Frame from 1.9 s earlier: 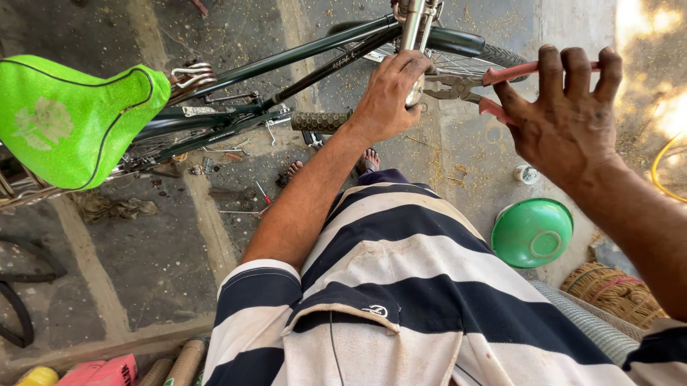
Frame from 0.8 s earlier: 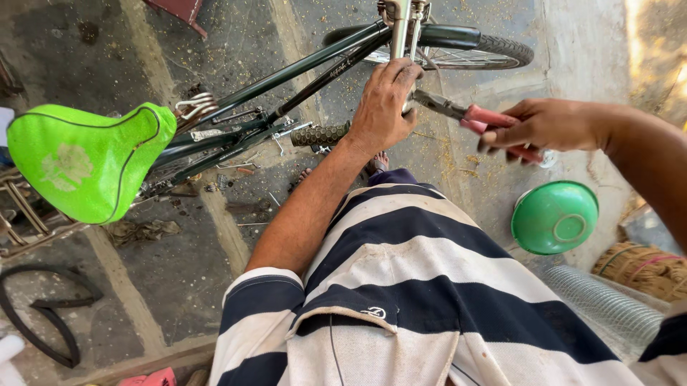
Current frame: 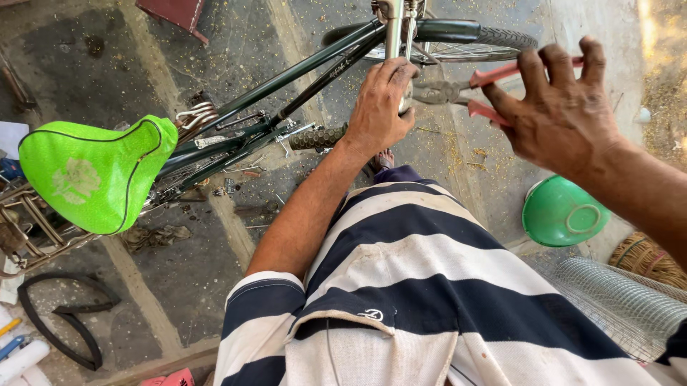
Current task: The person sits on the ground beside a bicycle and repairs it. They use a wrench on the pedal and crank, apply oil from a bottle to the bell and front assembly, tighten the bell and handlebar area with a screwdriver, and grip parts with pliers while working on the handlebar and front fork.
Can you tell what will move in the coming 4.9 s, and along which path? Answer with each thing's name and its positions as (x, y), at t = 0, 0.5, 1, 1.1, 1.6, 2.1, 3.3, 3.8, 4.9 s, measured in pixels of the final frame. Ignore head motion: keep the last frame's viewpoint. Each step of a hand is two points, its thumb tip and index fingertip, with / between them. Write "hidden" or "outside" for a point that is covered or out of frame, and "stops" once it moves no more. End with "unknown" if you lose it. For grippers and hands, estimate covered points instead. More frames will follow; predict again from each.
red-handled pliers: (474, 92) (476, 90) (469, 116) (469, 111) (467, 117) (474, 96) (461, 102) (468, 74) (470, 88)
dark green bicycle with bright green seat: (277, 114) (278, 114) (276, 114) (275, 115) (278, 117) (278, 117) (292, 111) (309, 105) (304, 101)
left hand: (412, 112)/(415, 71) (412, 112)/(416, 72) (411, 111)/(415, 70) (412, 112)/(416, 70) (410, 112)/(415, 72) (411, 113)/(415, 73) (431, 146)/(404, 131) (466, 80)/(417, 38) (477, 45)/(454, 36)
right hand: (504, 123)/(490, 90) (502, 109)/(488, 77) (490, 131)/(494, 106) (487, 139)/(482, 110) (485, 140)/(484, 124) (496, 129)/(488, 91) (451, 131)/(449, 111) (464, 98)/(461, 69) (468, 117)/(477, 94)

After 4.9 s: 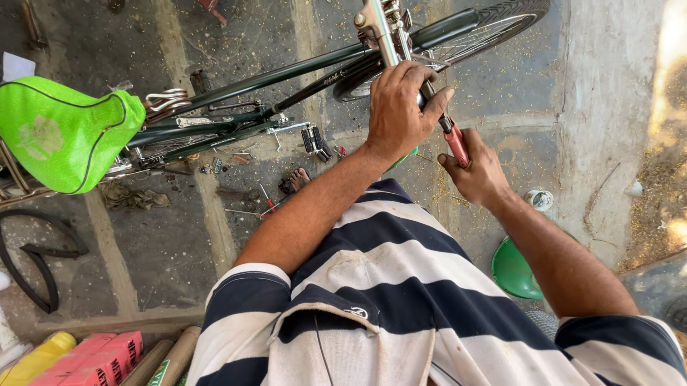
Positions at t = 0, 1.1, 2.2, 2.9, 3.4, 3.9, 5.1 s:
red-handled pliers: (449, 129) (268, 178) (454, 153) (444, 98) (468, 104) (484, 99) (281, 317)
left hand: (452, 93)/(433, 78) (272, 154)/(272, 140) (466, 177)/(458, 122) (452, 100)/(435, 75) (474, 74)/(458, 46) (498, 63)/(470, 18) (282, 303)/(279, 311)
right hand: (440, 156)/(456, 136) (417, 142)/(423, 125) (425, 181)/(433, 167) (436, 106)/(445, 79) (445, 103)/(451, 80) (465, 116)/(472, 103) (465, 60)/(477, 43)

